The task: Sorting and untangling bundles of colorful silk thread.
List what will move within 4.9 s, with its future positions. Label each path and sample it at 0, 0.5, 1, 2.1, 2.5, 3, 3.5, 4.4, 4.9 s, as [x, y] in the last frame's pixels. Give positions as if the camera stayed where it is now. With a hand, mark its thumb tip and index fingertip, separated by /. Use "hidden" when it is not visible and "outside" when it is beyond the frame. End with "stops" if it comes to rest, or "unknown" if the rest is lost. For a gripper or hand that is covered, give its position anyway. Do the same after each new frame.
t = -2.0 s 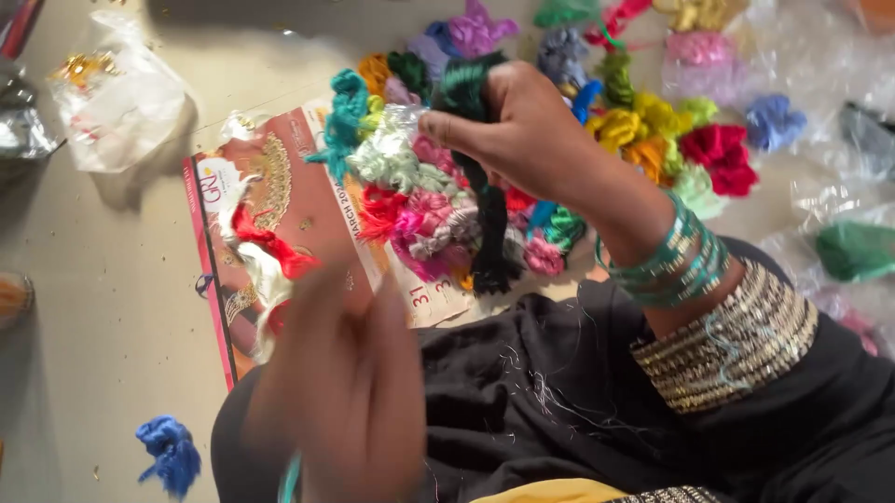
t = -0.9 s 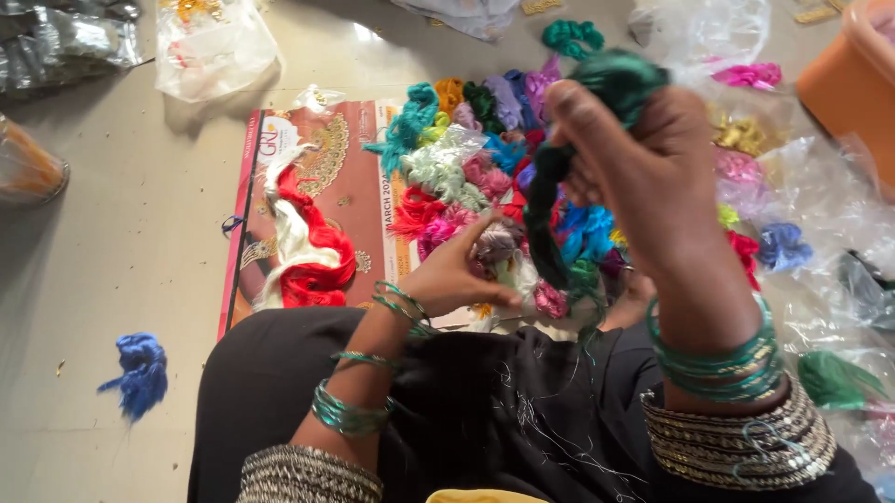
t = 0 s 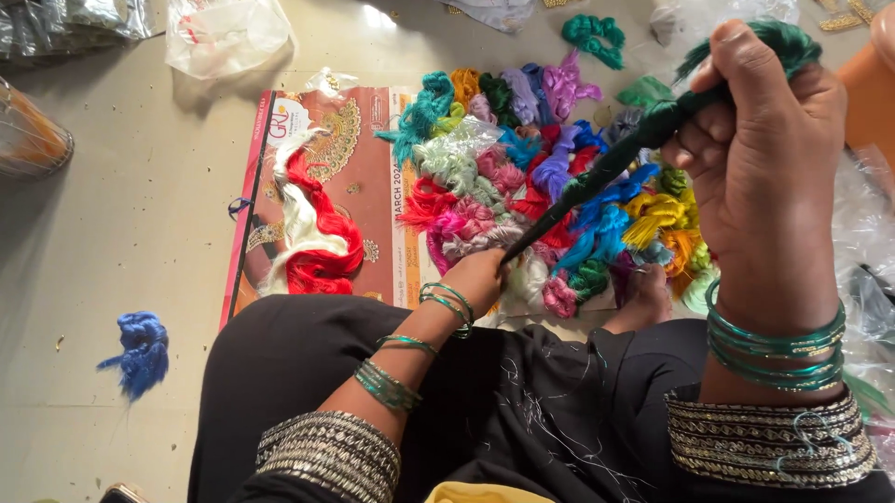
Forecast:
dark green silk thread bundle: [646, 134] [621, 140] [627, 143] [616, 145] [564, 146] [574, 226] [559, 164] [489, 246] [464, 216]
left hand: [504, 271]/[504, 267] [525, 313]/[520, 232] [542, 238]/[547, 245] [431, 218]/[429, 249] [369, 167]/[378, 182] [425, 182]/[435, 180] [525, 267]/[548, 284] [482, 237]/[506, 258] [456, 216]/[489, 218]
right hand: [737, 36]/[712, 103] [672, 52]/[656, 113] [694, 57]/[681, 103] [749, 61]/[742, 97] [683, 91]/[680, 119] [594, 268]/[580, 251] [590, 114]/[579, 110] [515, 196]/[486, 161] [492, 226]/[470, 176]

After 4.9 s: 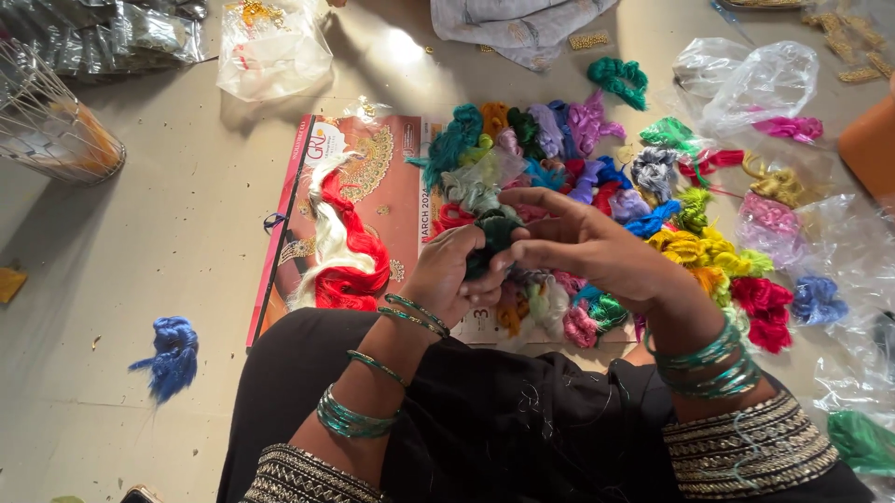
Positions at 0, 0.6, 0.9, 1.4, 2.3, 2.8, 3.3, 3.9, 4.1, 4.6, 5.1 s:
dark green silk thread bundle: [492, 238] [488, 236] [485, 232] [490, 228] [492, 231] [500, 235] [504, 234] [506, 245] [505, 240] [507, 235] [510, 231]
left hand: [483, 237]/[515, 240] [480, 232]/[507, 232] [480, 232]/[511, 236] [479, 233]/[498, 237] [505, 235]/[507, 233] [498, 237]/[498, 247] [494, 246]/[484, 240] [487, 253]/[480, 238] [482, 247]/[479, 238] [494, 239]/[490, 232] [499, 237]/[505, 242]
right hand: [520, 248]/[499, 201] [518, 246]/[507, 213] [524, 239]/[510, 211] [518, 252]/[523, 231] [507, 246]/[517, 215] [521, 226]/[518, 204] [520, 243]/[512, 209] [514, 254]/[490, 246] [519, 251]/[499, 242] [531, 243]/[513, 230] [546, 223]/[526, 221]

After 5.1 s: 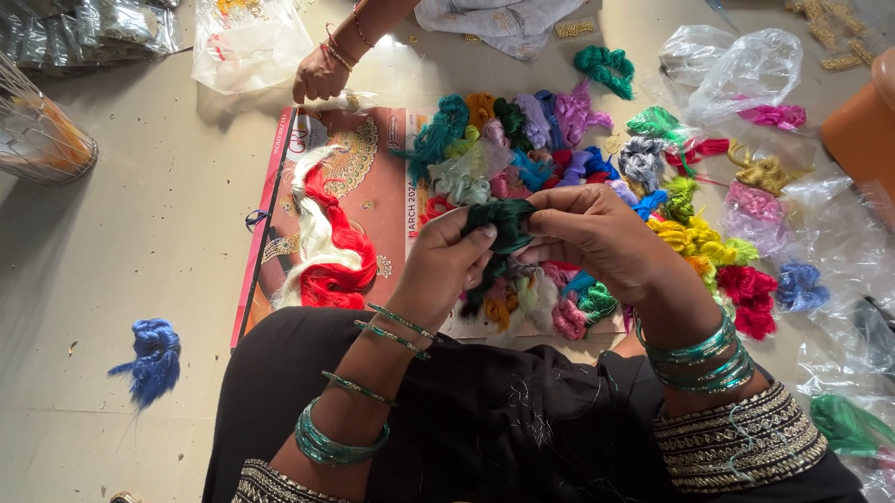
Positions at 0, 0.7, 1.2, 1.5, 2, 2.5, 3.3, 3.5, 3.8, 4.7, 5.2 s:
dark green silk thread bundle: [501, 224] [501, 214] [498, 211] [490, 214] [494, 218] [495, 215] [498, 212] [495, 210] [497, 212] [506, 201] [487, 202]
left hand: [490, 229]/[496, 235] [489, 218]/[495, 228] [486, 218]/[489, 229] [479, 221]/[480, 220] [481, 221]/[485, 228] [483, 220]/[486, 220] [480, 219]/[483, 224] [479, 216]/[489, 213] [475, 214]/[482, 198] [490, 213]/[505, 191] [466, 216]/[466, 205]
right hand: [536, 215]/[516, 212] [525, 215]/[512, 217] [517, 209]/[499, 211] [518, 205]/[500, 200] [518, 210]/[503, 196] [521, 213]/[513, 201] [525, 211]/[508, 216] [526, 215]/[505, 210] [521, 215]/[501, 214] [534, 203]/[532, 212] [525, 202]/[515, 187]

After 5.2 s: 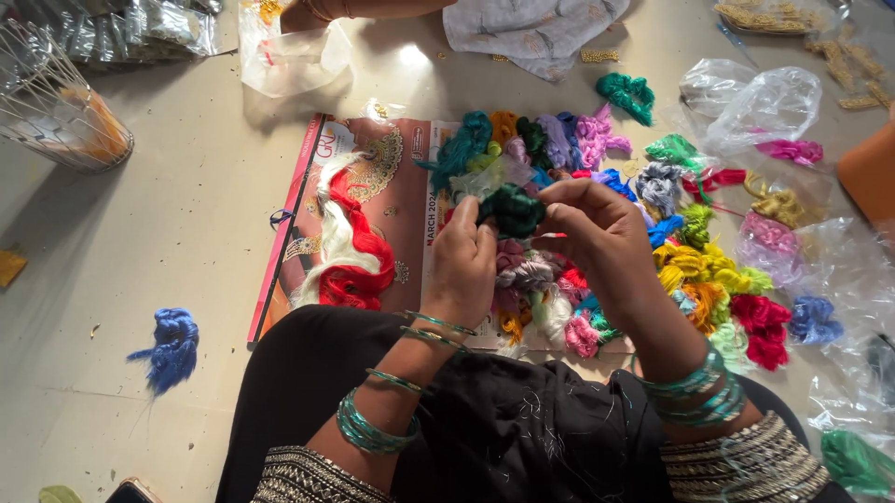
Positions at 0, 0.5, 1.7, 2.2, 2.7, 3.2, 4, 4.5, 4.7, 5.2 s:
dark green silk thread bundle: [512, 211] [529, 214] [522, 220] [538, 226] [540, 227] [522, 226] [525, 225] [518, 231] stops
left hand: [490, 223]/[490, 213] [513, 229]/[506, 210] [499, 230]/[489, 203] [512, 231]/[518, 240] [498, 233]/[502, 231] [496, 229]/[500, 211] [532, 235]/[520, 223] [513, 234]/[518, 215] [501, 235]/[504, 204] [505, 235]/[494, 194]
right hand: [549, 213]/[540, 198] [553, 213]/[540, 209] [547, 219]/[548, 204] [567, 206]/[553, 205] [578, 211]/[560, 199] [544, 227]/[524, 210] [528, 237]/[525, 213] [540, 225]/[526, 215] [528, 236]/[533, 228] [537, 227]/[528, 217]

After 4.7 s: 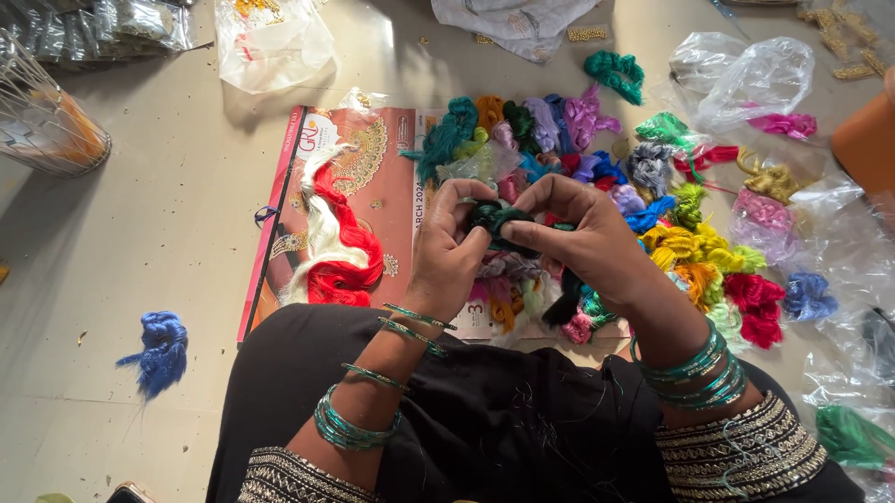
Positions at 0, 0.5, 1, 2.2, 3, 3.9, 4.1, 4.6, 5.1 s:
dark green silk thread bundle: [501, 224] [506, 227] [514, 216] [519, 214] [536, 206] [542, 228] [542, 229] [525, 238] [491, 217]
left hand: [489, 228]/[491, 196] [493, 228]/[480, 186] [505, 239]/[491, 188] [495, 222]/[490, 202] [510, 227]/[487, 187] [490, 222]/[500, 204] [498, 220]/[513, 222] [489, 205]/[509, 222] [410, 170]/[428, 194]
right hand: [515, 228]/[521, 219] [524, 219]/[515, 208] [520, 231]/[515, 191] [516, 236]/[515, 186] [548, 207]/[549, 171] [551, 210]/[533, 190] [556, 210]/[533, 195] [529, 227]/[509, 209] [534, 241]/[517, 242]

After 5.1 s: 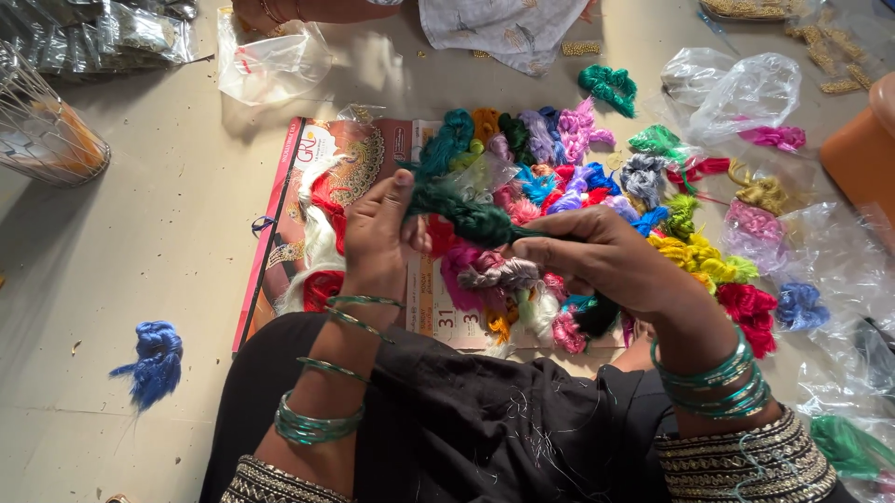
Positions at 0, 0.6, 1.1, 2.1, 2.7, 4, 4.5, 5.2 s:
dark green silk thread bundle: [485, 224] [506, 225] [509, 226] [512, 246] [508, 207] [518, 229] [515, 276] [513, 250]
left hand: [406, 178]/[423, 202] [441, 221]/[453, 202] [469, 239]/[469, 219] [477, 249]/[474, 265] [428, 203]/[449, 224] [509, 272]/[503, 267] [503, 281]/[509, 274] [501, 255]/[485, 241]
right hand: [528, 247]/[511, 248] [540, 236]/[528, 246] [548, 229]/[534, 236] [542, 246]/[529, 237] [567, 226]/[554, 216] [511, 243]/[496, 218] [501, 248]/[485, 238] [506, 265]/[489, 231]

